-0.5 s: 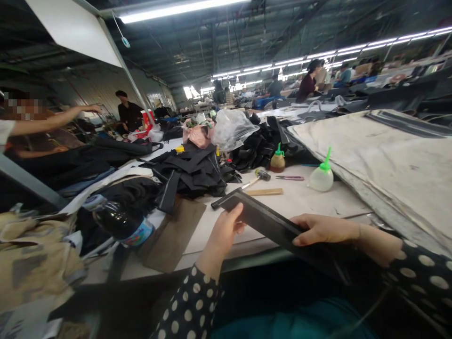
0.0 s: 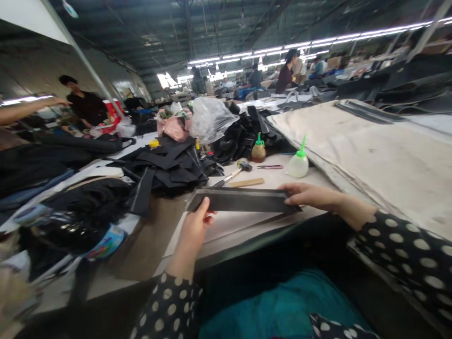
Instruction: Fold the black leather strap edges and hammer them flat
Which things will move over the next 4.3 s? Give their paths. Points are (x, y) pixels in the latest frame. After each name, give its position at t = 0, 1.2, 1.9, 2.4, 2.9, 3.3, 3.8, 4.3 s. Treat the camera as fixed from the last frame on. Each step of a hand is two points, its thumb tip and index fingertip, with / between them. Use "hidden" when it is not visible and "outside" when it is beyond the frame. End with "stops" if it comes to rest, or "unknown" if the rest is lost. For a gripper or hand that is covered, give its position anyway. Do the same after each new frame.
black leather strap with glued edges: (246, 200) (241, 208) stops
thin black insert strip: (246, 202) (237, 211) (241, 210) (240, 210) (238, 212) (237, 212) (221, 200) (68, 142)
left hand: (211, 199)/(213, 206) (273, 212)/(273, 202) (281, 207)/(280, 205) (271, 197)/(272, 200) (261, 196)/(262, 197) (261, 197)/(262, 198) (183, 177)/(186, 179) outside
right hand: (285, 205)/(271, 194) (284, 196)/(274, 185) (284, 195)/(274, 184) (283, 195)/(275, 185) (287, 186)/(281, 182) (269, 208)/(268, 214) (263, 209)/(257, 208) (259, 210)/(256, 207)

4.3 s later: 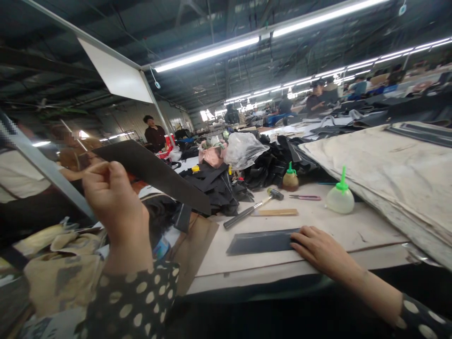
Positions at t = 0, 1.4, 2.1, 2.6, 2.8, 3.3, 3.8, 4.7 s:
thin black insert strip: (155, 173) (277, 230) (277, 240) (274, 240) (272, 240) (272, 240) (275, 240) (270, 241)
left hand: (124, 166)/(125, 169) (237, 239)/(239, 222) (238, 244)/(237, 230) (238, 245)/(239, 234) (238, 244)/(239, 243) (238, 244)/(238, 245) (236, 247)/(238, 245) (316, 241)/(322, 242)
right hand: (293, 244)/(289, 240) (311, 230)/(323, 237) (307, 236)/(313, 239) (309, 237)/(320, 242) (309, 236)/(321, 241) (311, 238)/(320, 241) (317, 240)/(314, 226) (338, 239)/(330, 238)

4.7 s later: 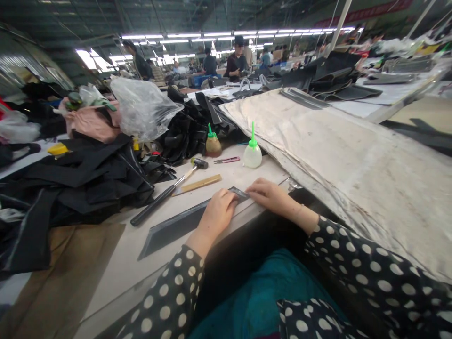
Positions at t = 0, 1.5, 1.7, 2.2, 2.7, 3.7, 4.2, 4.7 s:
right hand: (251, 193)/(246, 194) (250, 194)/(243, 195) (250, 191)/(243, 191) (246, 196)/(242, 195) (246, 198)/(240, 199) (249, 194)/(238, 193) (245, 195)/(237, 198) (245, 194)/(234, 196)

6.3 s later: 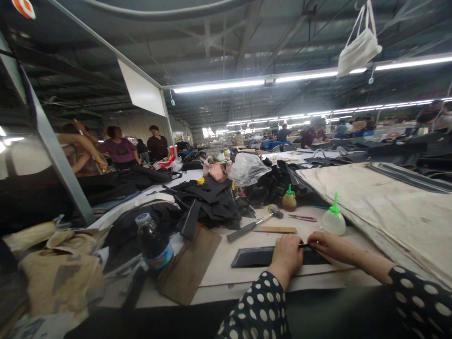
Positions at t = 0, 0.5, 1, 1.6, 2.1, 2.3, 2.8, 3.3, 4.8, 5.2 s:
black leather strap with glued edges: (270, 256) (270, 247) (258, 249) (269, 251) (268, 252) (268, 250) (290, 250) (291, 255) (275, 251) (276, 254)
left hand: (304, 251)/(304, 246) (297, 242)/(303, 242) (287, 241)/(293, 240) (297, 241)/(303, 238) (299, 241)/(305, 242) (298, 243)/(306, 243) (288, 243)/(294, 244) (289, 245)/(294, 248) (263, 246)/(269, 244) (263, 246)/(269, 247)
right hand: (312, 244)/(310, 249) (312, 240)/(312, 245) (312, 242)/(304, 237) (313, 237)/(307, 239) (314, 241)/(312, 243) (315, 245)/(313, 248) (307, 245)/(301, 237) (296, 248)/(299, 251) (285, 246)/(277, 244) (283, 248)/(279, 251)

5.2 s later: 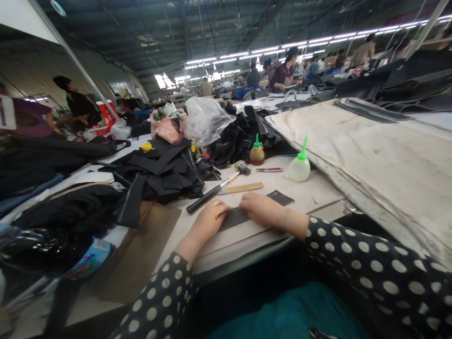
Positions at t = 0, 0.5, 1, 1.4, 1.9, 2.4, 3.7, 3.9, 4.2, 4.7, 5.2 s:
black leather strap with glued edges: (239, 216) (235, 216) (234, 218) (232, 219) (251, 223) (260, 260) stops
thin black insert strip: (239, 217) (239, 217) (239, 217) (239, 217) (250, 226) (259, 261) stops
left hand: (226, 211)/(233, 210) (223, 215)/(231, 213) (219, 216)/(225, 218) (218, 220)/(222, 204) (211, 221)/(212, 200) (233, 213)/(229, 192) (216, 212)/(226, 209) (218, 206)/(227, 200) (231, 210)/(237, 201) (231, 212)/(239, 209) (238, 213)/(238, 213)
right hand: (246, 209)/(242, 212) (242, 211)/(236, 215) (239, 212)/(230, 216) (235, 213)/(230, 215) (253, 223)/(240, 216) (237, 208)/(232, 203) (241, 209)/(238, 212) (240, 210)/(238, 212) (242, 207)/(234, 208) (247, 205)/(242, 210) (248, 209)/(244, 213)

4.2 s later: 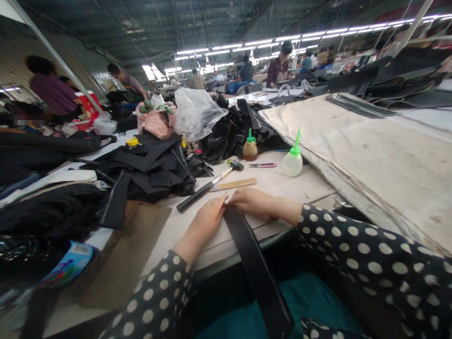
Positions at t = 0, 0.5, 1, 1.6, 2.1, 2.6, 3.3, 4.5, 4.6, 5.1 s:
black leather strap with glued edges: (254, 262) (254, 261) (253, 259) (259, 248) (243, 211) (262, 198) (260, 199) (254, 202) (256, 201) (249, 208)
thin black insert strip: (254, 262) (253, 261) (251, 257) (260, 257) (242, 217) (263, 202) (261, 201) (255, 201) stops
left hand: (225, 208)/(230, 198) (225, 209)/(233, 206) (231, 210)/(232, 211) (227, 214)/(226, 212) (215, 216)/(211, 213) (212, 211)/(215, 212) (210, 212)/(214, 210) (213, 216)/(218, 216) (216, 216)/(220, 214) (214, 210)/(216, 209)
right hand: (236, 204)/(227, 206) (241, 202)/(235, 207) (242, 206)/(238, 210) (239, 220)/(241, 213) (246, 202)/(238, 202) (231, 210)/(226, 208) (230, 206)/(222, 208) (226, 214)/(227, 213) (229, 214)/(232, 212) (256, 208)/(255, 204)

